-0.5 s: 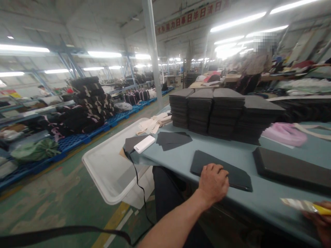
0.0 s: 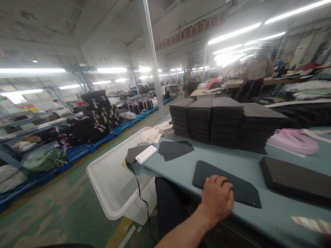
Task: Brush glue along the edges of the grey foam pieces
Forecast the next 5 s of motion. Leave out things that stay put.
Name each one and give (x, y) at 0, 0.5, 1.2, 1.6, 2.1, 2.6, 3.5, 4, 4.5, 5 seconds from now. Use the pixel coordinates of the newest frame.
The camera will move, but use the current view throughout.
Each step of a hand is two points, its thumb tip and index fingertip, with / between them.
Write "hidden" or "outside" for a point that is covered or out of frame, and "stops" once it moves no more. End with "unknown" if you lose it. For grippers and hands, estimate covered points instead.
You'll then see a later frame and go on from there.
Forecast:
yellow-handled glue brush: hidden outside outside outside outside outside outside outside outside (317, 194)
left hand: (231, 192)/(231, 186) (224, 186)/(230, 183) (229, 186)/(230, 180) unknown

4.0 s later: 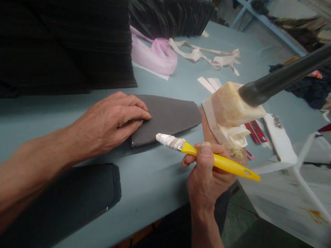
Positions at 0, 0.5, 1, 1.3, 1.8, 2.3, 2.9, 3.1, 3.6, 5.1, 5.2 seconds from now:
yellow-handled glue brush: (206, 156) (200, 156) (168, 171) (182, 168) (196, 156) (212, 155) (204, 154) (211, 152) (235, 138) (250, 137) (250, 140)
right hand: (202, 140)/(199, 150) (194, 138)/(190, 149) (156, 156)/(155, 166) (173, 151)/(171, 163) (188, 143)/(184, 152) (206, 138)/(199, 150) (192, 140)/(192, 147) (198, 137)/(196, 145) (223, 122)/(218, 132) (236, 121)/(229, 129) (235, 122)/(228, 131)

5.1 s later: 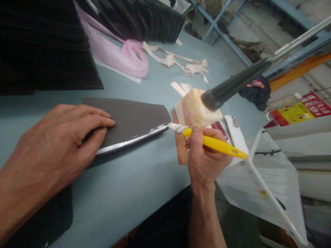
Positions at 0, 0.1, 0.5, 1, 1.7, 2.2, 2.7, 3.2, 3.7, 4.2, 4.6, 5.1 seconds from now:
yellow-handled glue brush: (206, 141) (204, 144) (177, 151) (205, 134) (192, 114) (137, 97) (130, 95) (120, 71) (105, 60) (104, 64) (115, 67) (134, 71)
left hand: (105, 128)/(113, 124) (105, 128)/(113, 123) (105, 127)/(113, 123) (105, 128)/(113, 125) (111, 141)/(116, 128) (106, 140)/(116, 127) (107, 141)/(116, 126) (102, 138)/(114, 127) (104, 139)/(115, 127) (106, 141)/(116, 127) stops
right hand: (194, 127)/(191, 134) (192, 128)/(189, 136) (166, 138)/(164, 146) (198, 121)/(195, 130) (179, 99)/(176, 110) (117, 82)/(120, 94) (112, 84)/(116, 95) (92, 45)/(118, 80) (79, 29)/(97, 70) (77, 41)/(95, 75) (85, 44)/(109, 78) (112, 52)/(124, 80)

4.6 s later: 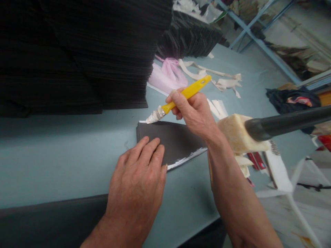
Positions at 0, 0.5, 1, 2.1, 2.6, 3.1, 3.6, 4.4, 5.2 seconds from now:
yellow-handled glue brush: (178, 100) (193, 103) (206, 106) (231, 113) (231, 114) (242, 119) (231, 128) (214, 124) (266, 195)
left hand: (160, 162)/(163, 146) (160, 163)/(163, 146) (163, 164)/(163, 147) (168, 165)/(159, 146) (171, 168)/(159, 145) (168, 163)/(159, 144) (165, 160)/(159, 144) (163, 161)/(161, 144) (158, 172)/(158, 143)
right hand: (166, 87)/(166, 104) (182, 90)/(177, 107) (197, 96)/(193, 113) (222, 106)/(219, 124) (220, 109)/(224, 124) (237, 111)/(220, 118) (227, 122)/(211, 124) (208, 117)/(198, 121) (292, 195)/(246, 178)

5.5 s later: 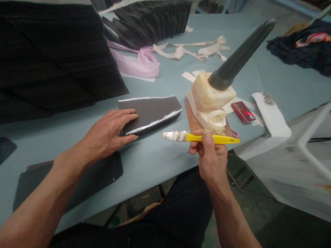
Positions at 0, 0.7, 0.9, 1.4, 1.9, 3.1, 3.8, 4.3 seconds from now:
yellow-handled glue brush: (201, 138) (192, 134) (191, 134) (187, 135) (186, 137) (192, 142) stops
left hand: (136, 133)/(137, 117) (140, 133)/(137, 117) (139, 132)/(137, 118) (140, 132)/(138, 118) (140, 141)/(137, 118) (147, 127)/(135, 117) (150, 125)/(135, 117) (136, 115)/(135, 112)
right hand: (206, 130)/(192, 135) (198, 126)/(184, 132) (195, 126)/(183, 132) (192, 127)/(181, 133) (190, 129)/(180, 135) (199, 134)/(187, 140) (195, 134)/(183, 140) (195, 134)/(184, 140)

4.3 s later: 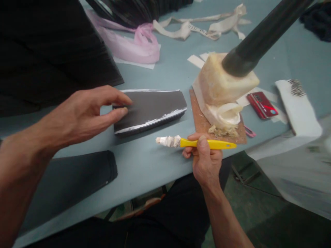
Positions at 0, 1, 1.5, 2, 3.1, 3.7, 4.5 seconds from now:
yellow-handled glue brush: (195, 143) (147, 104) (144, 97) (142, 103) (145, 112) (147, 109) (186, 114)
left hand: (126, 111)/(128, 106) (102, 118)/(120, 114) (107, 121)/(121, 116) (110, 124)/(121, 112) (121, 142)/(121, 121) (125, 135)/(123, 119) (119, 130)/(121, 123)
right hand: (201, 136)/(187, 141) (129, 122)/(135, 111) (131, 118)/(134, 105) (133, 123)/(130, 113) (144, 133)/(132, 122) (145, 128)/(133, 120) (165, 123)/(163, 117)

